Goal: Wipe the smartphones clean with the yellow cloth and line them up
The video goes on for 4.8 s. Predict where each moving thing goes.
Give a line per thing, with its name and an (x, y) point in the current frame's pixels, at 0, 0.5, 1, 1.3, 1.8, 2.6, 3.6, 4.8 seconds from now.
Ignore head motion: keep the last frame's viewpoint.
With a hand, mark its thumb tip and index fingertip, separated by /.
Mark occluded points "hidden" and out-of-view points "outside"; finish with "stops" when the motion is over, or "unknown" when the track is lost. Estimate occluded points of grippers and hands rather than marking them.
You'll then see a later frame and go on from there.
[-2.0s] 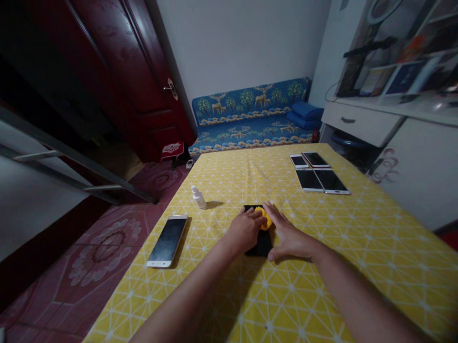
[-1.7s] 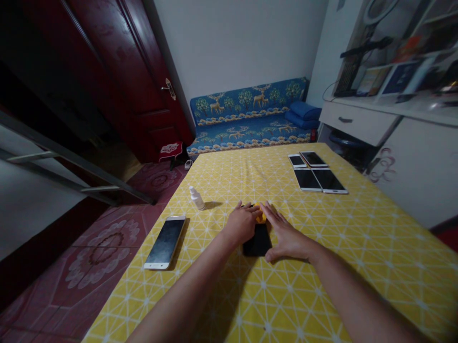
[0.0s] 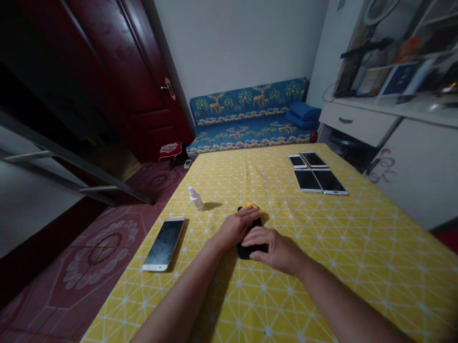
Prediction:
yellow cloth: (250, 208) (248, 205) (239, 212) (238, 221) (237, 233) (237, 244) (238, 246) (233, 258)
left hand: (255, 223)/(265, 215) (243, 217)/(258, 210) (234, 225)/(247, 215) (233, 234)/(248, 224) (231, 252)/(248, 236) (230, 269)/(249, 251) (249, 260)/(250, 256) (260, 255)/(258, 253)
right hand: (251, 256)/(241, 249) (248, 258)/(241, 250) (248, 258)/(241, 251) (248, 257)/(242, 250) (249, 258)/(244, 251) (251, 254)/(255, 255) (256, 219)/(256, 202) (255, 219)/(255, 205)

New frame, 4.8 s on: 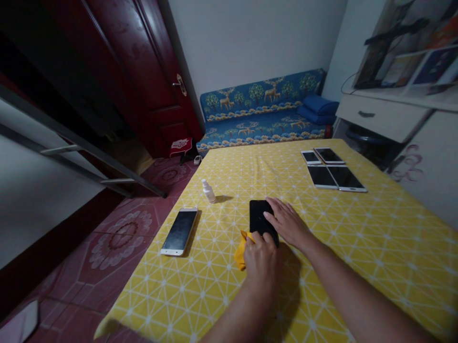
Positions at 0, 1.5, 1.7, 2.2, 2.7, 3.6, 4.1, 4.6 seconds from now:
black smartphone: (263, 223) (272, 224) (271, 224) (271, 219) (270, 218) (270, 215) (268, 214) (266, 222)
yellow cloth: (244, 249) (252, 219) (251, 219) (250, 218) (250, 220) (249, 219) (249, 216) (249, 214)
left hand: (271, 248)/(269, 246) (250, 238)/(258, 211) (249, 237)/(257, 211) (248, 232)/(253, 210) (247, 230)/(249, 209) (247, 228)/(252, 214) stops
right hand: (266, 213)/(265, 199) (283, 233)/(274, 203) (283, 232)/(275, 203) (279, 229)/(275, 203) (278, 228)/(275, 202) (276, 224)/(276, 201) (273, 222)/(274, 206) (277, 216)/(273, 213)

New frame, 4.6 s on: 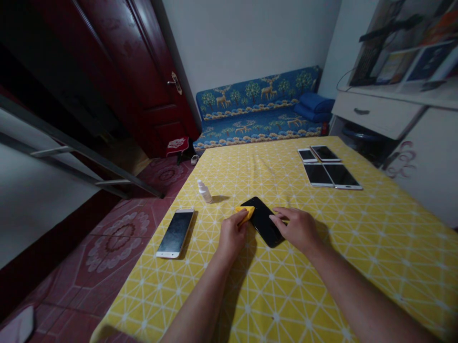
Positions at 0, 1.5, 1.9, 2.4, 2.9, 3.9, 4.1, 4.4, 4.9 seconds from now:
yellow cloth: (245, 213) (245, 216) (244, 238) (237, 232) (240, 205) (250, 211) (250, 223) (251, 231) (250, 232)
left hand: (245, 224)/(251, 212) (244, 223)/(250, 214) (240, 243)/(249, 237) (236, 229)/(240, 226) (239, 217)/(243, 198) (248, 223)/(259, 207) (246, 233)/(259, 216) (248, 241)/(258, 230) (245, 239)/(255, 237)
right hand: (273, 215)/(270, 212) (265, 248)/(254, 216) (263, 243)/(257, 214) (266, 242)/(257, 216) (265, 242)/(256, 218) (268, 238)/(264, 208) stops

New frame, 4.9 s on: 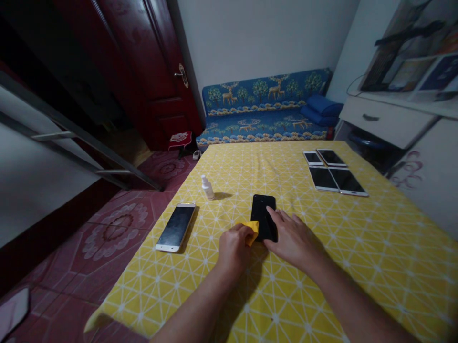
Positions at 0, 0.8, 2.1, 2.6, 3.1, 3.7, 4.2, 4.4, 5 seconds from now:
yellow cloth: (251, 232) (253, 234) (247, 215) (246, 212) stops
left hand: (246, 238)/(255, 237) (247, 240)/(256, 227) (242, 219)/(253, 216) (242, 215)/(253, 211) (241, 213)/(252, 209) (242, 214)/(250, 207) stops
right hand: (269, 237)/(268, 207) (266, 236)/(267, 207) (266, 228)/(267, 207) (278, 214)/(286, 195) (282, 215)/(290, 199) (278, 223)/(280, 198) (272, 221)/(277, 200) (271, 220)/(279, 200) (269, 218)/(281, 202)

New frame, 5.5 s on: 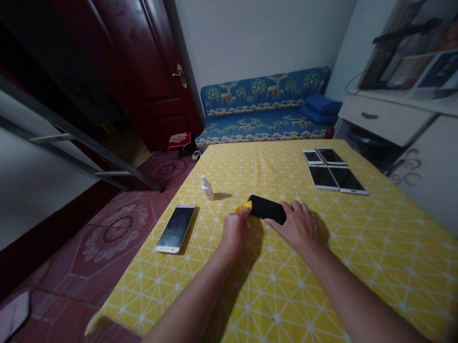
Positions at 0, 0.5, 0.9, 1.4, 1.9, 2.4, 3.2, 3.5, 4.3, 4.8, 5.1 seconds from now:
black smartphone: (267, 210) (265, 211) (263, 214) (263, 218) stops
yellow cloth: (245, 208) (249, 211) (249, 211) (250, 211) (251, 211) (251, 210) (252, 210) (254, 210) (253, 225) (255, 206) (255, 196)
left hand: (246, 214)/(255, 213) (250, 216)/(258, 214) (251, 216)/(258, 212) (249, 218)/(258, 209) (249, 219)/(257, 209) (248, 218)/(257, 209) (249, 219)/(259, 209) (250, 221)/(262, 211) (249, 244)/(265, 231) (253, 220)/(265, 215) (256, 207)/(263, 205)
right hand: (269, 217)/(280, 205) (270, 220)/(277, 206) (271, 218)/(271, 206) (273, 217)/(270, 219) (278, 209)/(276, 211) (276, 211)/(275, 211) (276, 210)/(274, 211) (278, 210)/(276, 207) (278, 210)/(273, 192) stops

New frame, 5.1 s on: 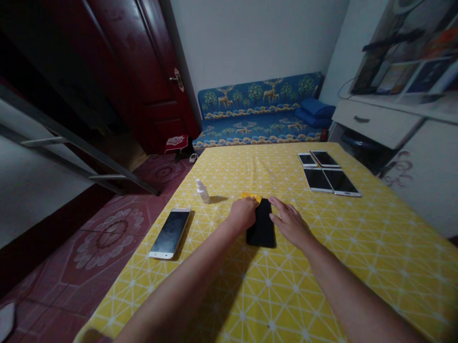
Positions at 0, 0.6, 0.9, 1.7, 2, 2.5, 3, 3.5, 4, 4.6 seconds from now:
black smartphone: (260, 222) (262, 226) (263, 227) (262, 229) (262, 230) (262, 231) (263, 231) (263, 236) (262, 237) (260, 234)
yellow cloth: (251, 199) (254, 225) (255, 239) (254, 247) (257, 237) (254, 214) (254, 207) (255, 221) (253, 236) (258, 254)

